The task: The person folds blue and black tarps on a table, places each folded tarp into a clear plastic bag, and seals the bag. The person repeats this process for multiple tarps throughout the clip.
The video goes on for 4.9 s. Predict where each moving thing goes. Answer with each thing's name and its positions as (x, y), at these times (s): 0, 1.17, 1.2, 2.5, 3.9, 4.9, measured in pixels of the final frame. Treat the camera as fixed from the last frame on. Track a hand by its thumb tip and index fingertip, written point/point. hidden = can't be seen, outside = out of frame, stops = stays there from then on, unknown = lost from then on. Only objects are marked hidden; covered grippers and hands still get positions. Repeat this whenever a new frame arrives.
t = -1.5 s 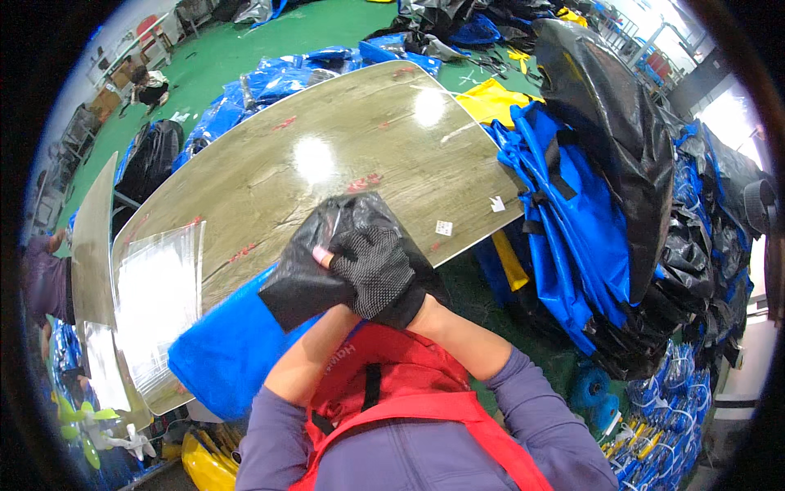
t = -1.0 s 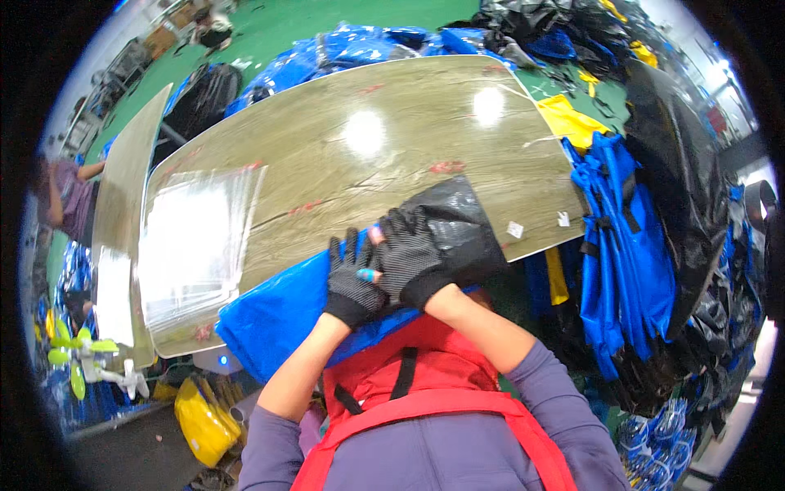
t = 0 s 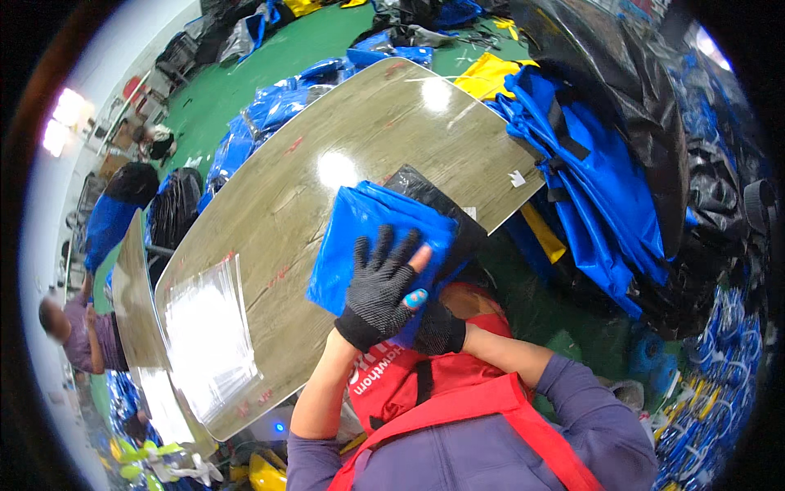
blue and black tarp: (386, 252) (405, 247) (405, 247) (409, 301) (413, 281) (371, 366)
clear plastic bag: hidden hidden hidden hidden (263, 311) (309, 291)
left hand: (430, 294)/(425, 245) (413, 225)/(410, 188) (418, 226)/(418, 190) (405, 325)/(374, 283) (319, 308)/(312, 308) (305, 356)/(285, 344)
right hand: (393, 328)/(376, 302) (436, 221)/(444, 223) (440, 219)/(448, 221) (453, 297)/(447, 288) (449, 258)/(441, 237) (379, 283)/(390, 275)

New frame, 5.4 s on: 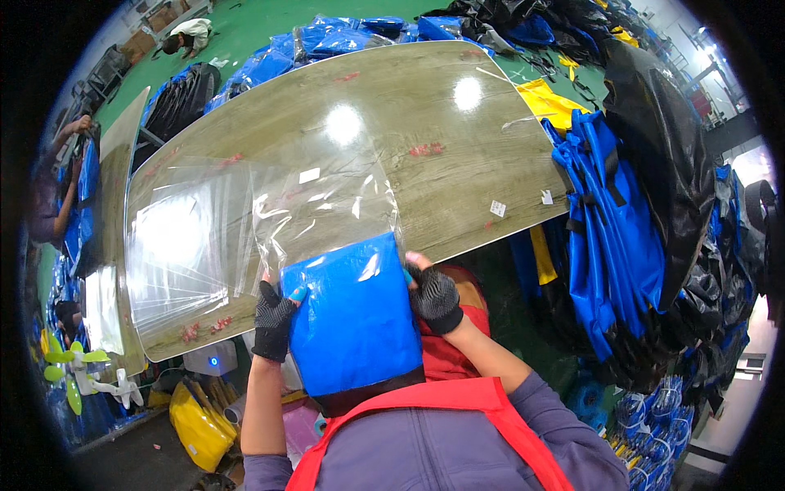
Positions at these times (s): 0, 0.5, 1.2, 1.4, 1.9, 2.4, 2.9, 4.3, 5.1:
blue and black tarp: (353, 319) (357, 323) (404, 304) (399, 298) (399, 299) (400, 317) (391, 325) (382, 323) (395, 329)
clear plastic bag: (326, 218) (354, 255) (404, 219) (397, 212) (385, 224) (379, 253) (386, 272) (379, 287) (391, 299)
left hand: (300, 291)/(282, 269) (324, 340)/(318, 311) (349, 341)/(345, 316) (342, 320)/(339, 307) (358, 329)/(358, 313) (361, 334)/(354, 304) (341, 333)/(347, 306) (323, 312)/(332, 303) (356, 376)/(347, 337)
right hand: (406, 273)/(415, 247) (404, 332)/(406, 294) (443, 323)/(438, 300) (445, 329)/(440, 294) (447, 330)/(441, 311) (440, 324)/(427, 299) (436, 327)/(426, 301) (428, 333)/(417, 315) (438, 364)/(442, 331)

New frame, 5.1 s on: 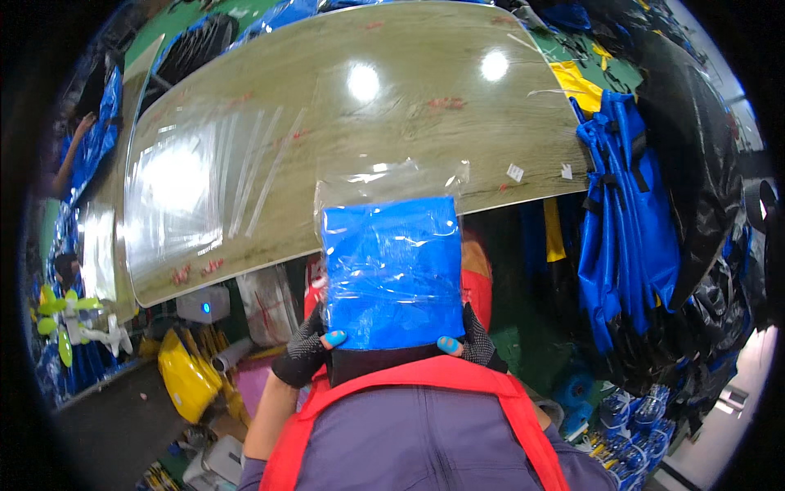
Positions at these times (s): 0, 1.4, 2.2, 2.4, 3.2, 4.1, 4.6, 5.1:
blue and black tarp: (392, 285) (411, 190) (402, 251) (416, 255) (412, 252) (374, 249) (367, 245) (369, 264)
clear plastic bag: (392, 252) (422, 240) (402, 280) (411, 295) (404, 289) (368, 275) (365, 265) (366, 248)
left hand: (346, 330)/(341, 288) (325, 164)/(307, 126) (358, 197)/(352, 177) (354, 232)/(365, 204) (349, 249)/(360, 236) (342, 203)/(333, 152) (297, 192)/(305, 197) (282, 136)/(284, 133)
right hand: (434, 327)/(442, 293) (484, 126)/(448, 117) (422, 223)/(460, 144) (430, 256)/(429, 181) (447, 245)/(442, 182) (392, 213)/(387, 160) (437, 209)/(428, 206) (450, 137)/(449, 132)

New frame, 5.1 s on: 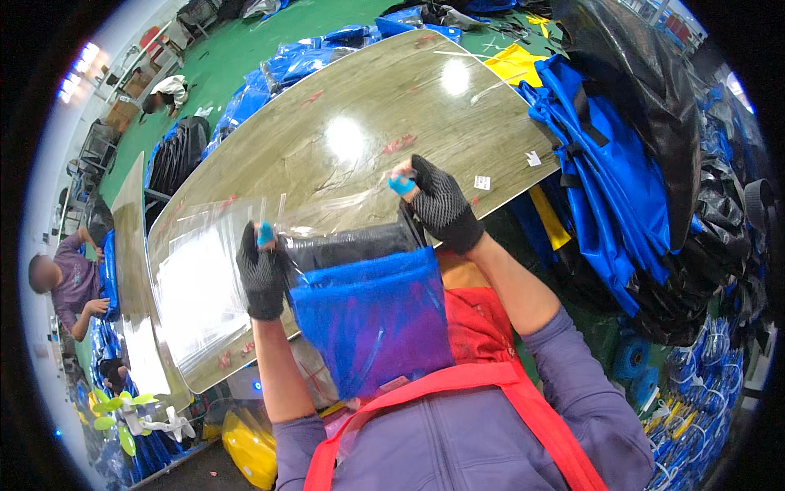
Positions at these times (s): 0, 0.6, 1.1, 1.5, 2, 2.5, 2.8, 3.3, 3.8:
blue and black tarp: (368, 313) (374, 306) (405, 293) (394, 297) (383, 289) (379, 296) stops
clear plastic bag: (362, 301) (363, 284) (399, 258) (386, 272) (375, 269) (371, 271) stops
left hand: (265, 230)/(268, 225) (273, 185)/(274, 186) (320, 235)/(328, 226) (302, 232)/(306, 236) (279, 221)/(290, 209) (299, 222)/(310, 210) (302, 229)/(309, 211) (296, 231)/(308, 216) (298, 232)/(305, 217)
right hand: (397, 182)/(397, 177) (377, 160)/(380, 141) (367, 182)/(360, 183) (408, 211)/(407, 207) (408, 159)/(400, 165) (309, 213)/(301, 208) (305, 212)/(306, 203) (299, 216)/(301, 210) (307, 222)/(301, 201)

